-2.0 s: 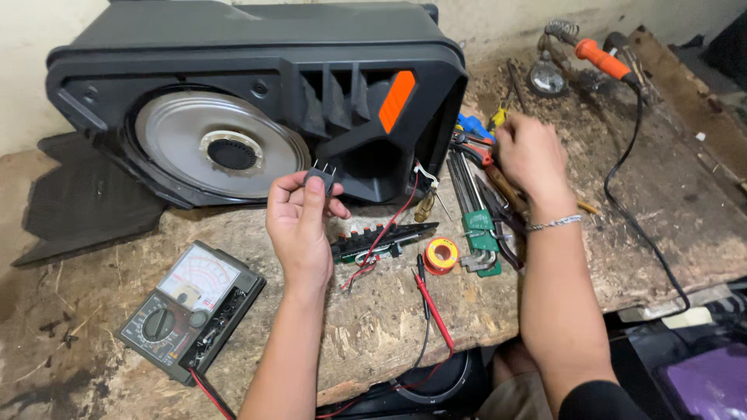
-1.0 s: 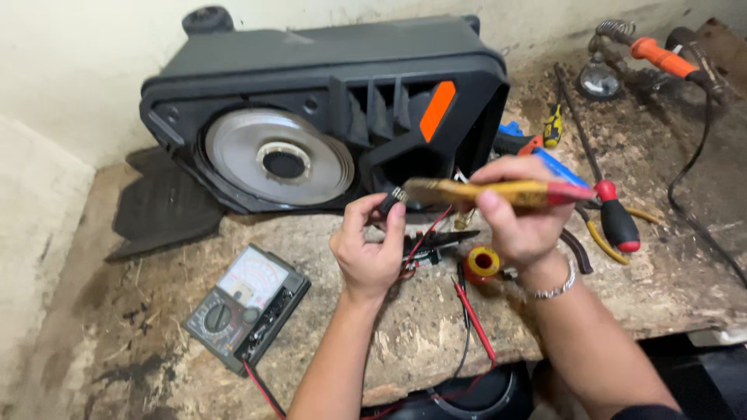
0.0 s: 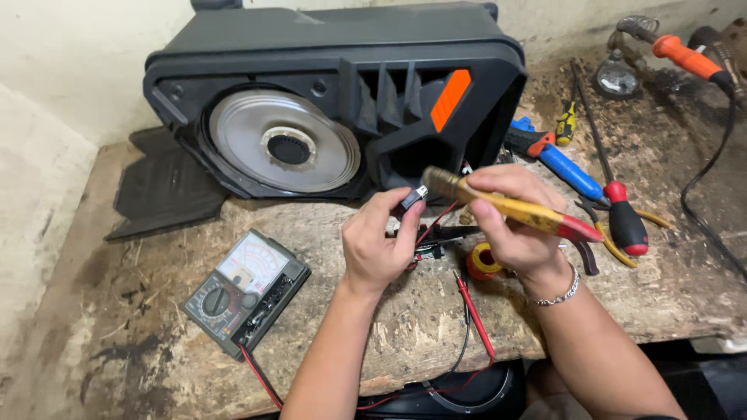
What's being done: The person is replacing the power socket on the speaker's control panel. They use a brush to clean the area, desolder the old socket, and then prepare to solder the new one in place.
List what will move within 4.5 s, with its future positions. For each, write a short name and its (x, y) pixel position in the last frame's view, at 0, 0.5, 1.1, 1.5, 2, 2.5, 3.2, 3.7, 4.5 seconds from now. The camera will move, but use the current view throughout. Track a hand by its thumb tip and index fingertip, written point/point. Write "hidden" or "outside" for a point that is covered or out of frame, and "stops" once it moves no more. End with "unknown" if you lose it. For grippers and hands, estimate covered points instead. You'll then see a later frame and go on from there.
small black rocker switch with metal pins: (410, 201) (400, 191) (398, 191) (410, 190) (403, 189) (400, 193) (396, 189) (400, 188) (411, 197)
yellow brush with red handle tip: (508, 205) (495, 225) (471, 231) (495, 216) (483, 220) (475, 217) (482, 241) (496, 224) (516, 156)
left hand: (419, 201)/(411, 191) (403, 199)/(392, 187) (408, 198)/(399, 186) (407, 195)/(401, 184) (393, 194)/(400, 191) (389, 194)/(402, 195) (384, 193)/(390, 188) (407, 196)/(395, 183) (413, 203)/(401, 188)
right hand: (472, 200)/(471, 186) (459, 216)/(456, 202) (438, 222)/(435, 212) (462, 205)/(464, 196) (445, 212)/(446, 200) (443, 210)/(439, 197) (447, 235)/(448, 218) (462, 224)/(469, 206) (526, 145)/(517, 145)

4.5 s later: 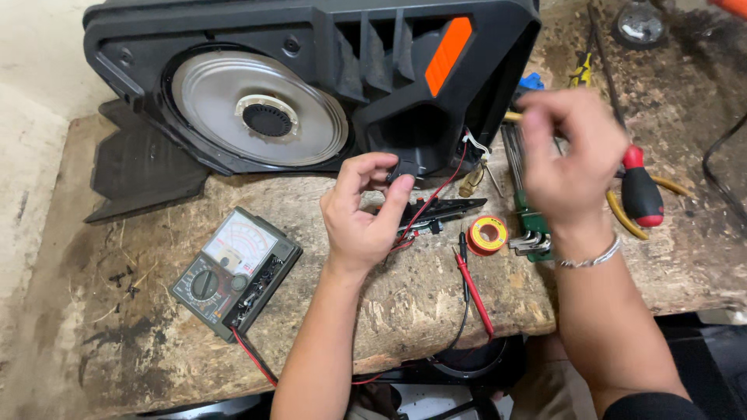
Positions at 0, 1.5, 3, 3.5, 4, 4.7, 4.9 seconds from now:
small black rocker switch with metal pins: (403, 173) (396, 161) (411, 179) (335, 148) (356, 147) (377, 165) (358, 155)
black and orange utility knife: (531, 101) (531, 101) (531, 101) (536, 98) (518, 108) (563, 78) (555, 79)
left hand: (405, 179)/(391, 163) (391, 162)/(374, 152) (406, 178)/(402, 172) (326, 148)/(318, 139) (356, 153)/(333, 132) (391, 177)/(365, 160) (375, 171)/(341, 148)
right hand: (535, 107)/(524, 107) (410, 188)/(413, 153) (400, 190)/(409, 154) (540, 114)/(554, 103) (509, 122)/(526, 94) (541, 72)/(569, 74) (531, 78)/(539, 91)

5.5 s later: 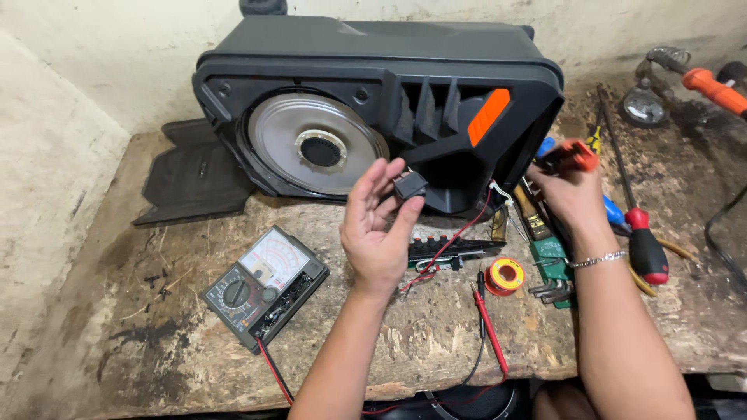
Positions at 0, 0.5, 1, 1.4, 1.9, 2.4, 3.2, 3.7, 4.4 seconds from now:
small black rocker switch with metal pins: (410, 184) (423, 185) (428, 190) (431, 192) (437, 196) (440, 204) (444, 206) (443, 209) (446, 213)
black and orange utility knife: (563, 159) (575, 234) (550, 249) (553, 244) (564, 237) (567, 231) (570, 233) (556, 239) (571, 236)
left hand: (422, 201)/(381, 164) (431, 201)/(403, 164) (436, 204)/(408, 166) (437, 205)/(412, 166) (440, 208)/(413, 165) (451, 214)/(442, 184) (450, 211)/(452, 192) (445, 211)/(453, 196) (451, 216)/(456, 203)
right hand: (530, 164)/(540, 157) (509, 229)/(516, 192) (482, 241)/(482, 221) (486, 238)/(486, 222) (495, 236)/(492, 217) (496, 232)/(497, 211) (492, 236)/(491, 214) (483, 238)/(483, 221) (503, 232)/(490, 216)

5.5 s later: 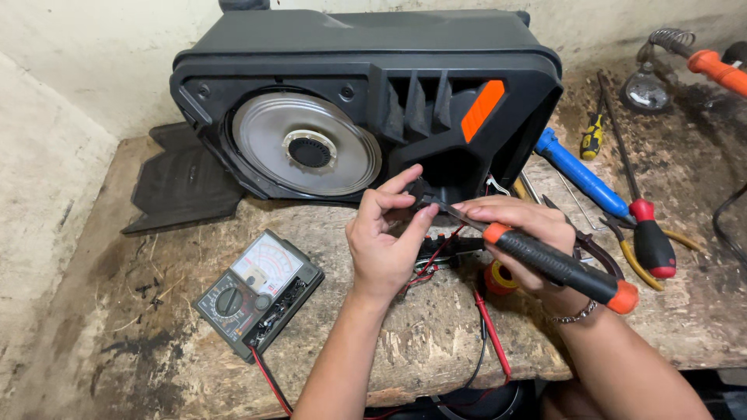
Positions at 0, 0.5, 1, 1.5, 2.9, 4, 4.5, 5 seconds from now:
small black rocker switch with metal pins: (425, 195) (434, 204) (422, 206) (427, 204) (433, 206) (432, 207) (441, 216) (436, 216)
black and orange utility knife: (549, 261) (568, 240) (531, 277) (523, 277) (537, 281) (539, 267) (561, 259) (563, 261)
left hand: (436, 206)/(414, 204) (453, 216)/(429, 193) (445, 212)/(418, 190) (420, 210)/(427, 167) (429, 207)/(439, 177) (430, 208)/(438, 181) (437, 223)/(445, 196) (429, 216)/(437, 200)
right hand: (486, 247)/(477, 222) (502, 235)/(482, 211) (485, 239)/(482, 207) (472, 251)/(466, 217) (475, 247)/(463, 226) (472, 244)/(463, 223) (494, 248)/(475, 226) (493, 252)/(476, 226)

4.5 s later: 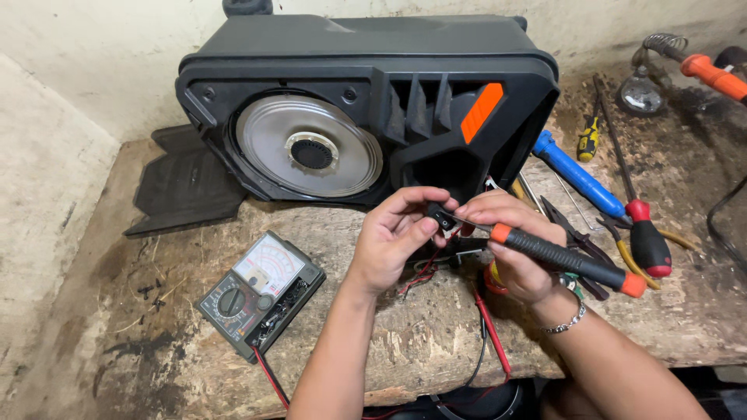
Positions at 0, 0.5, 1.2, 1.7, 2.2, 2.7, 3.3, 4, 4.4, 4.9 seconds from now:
small black rocker switch with metal pins: (440, 216) (436, 216) (370, 189) (418, 214) (423, 207) (425, 204) (403, 196) (424, 203) stops
black and orange utility knife: (557, 255) (559, 257) (586, 245) (540, 278) (538, 277) (530, 287) (568, 274) (536, 281) stops
left hand: (436, 222)/(443, 196) (429, 216)/(436, 200) (359, 194)/(359, 175) (396, 207)/(413, 198) (410, 208)/(429, 186) (411, 208)/(434, 178) (385, 197)/(407, 168) (408, 207)/(429, 175) stops
right hand: (491, 246)/(473, 225) (491, 249)/(475, 225) (513, 229)/(499, 208) (477, 256)/(468, 230) (470, 255)/(460, 231) (461, 257)/(452, 233) (497, 250)/(484, 221) (467, 260)/(457, 233) stops

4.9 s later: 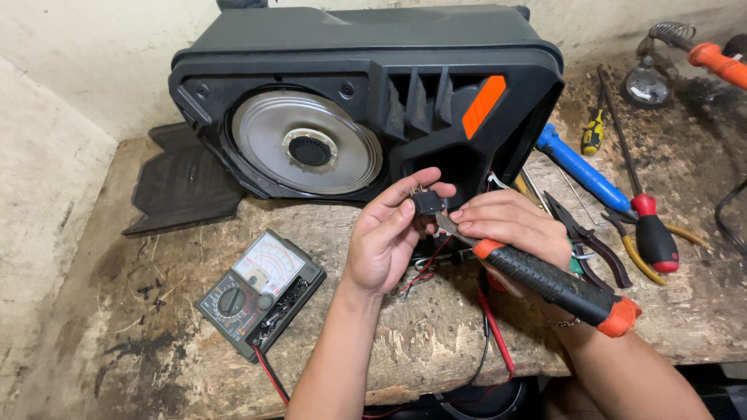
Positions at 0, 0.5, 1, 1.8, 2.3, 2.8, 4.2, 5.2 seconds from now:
small black rocker switch with metal pins: (426, 203) (424, 202) (426, 201) (432, 197) (437, 200) (432, 197) (441, 205) (434, 199)
black and orange utility knife: (543, 279) (541, 281) (544, 272) (555, 264) (565, 248) (569, 229) stops
left hand: (409, 204)/(431, 171) (407, 204)/(429, 171) (415, 205)/(431, 177) (428, 206)/(419, 189) (432, 207)/(425, 190) (427, 205)/(420, 188) (444, 205)/(436, 187) (431, 200)/(422, 181)
right hand: (472, 258)/(459, 233) (474, 261)/(460, 232) (473, 248)/(463, 228) (485, 238)/(481, 218) (495, 229)/(488, 213) (501, 224)/(490, 203) (502, 218)/(499, 194) (503, 222)/(502, 202)

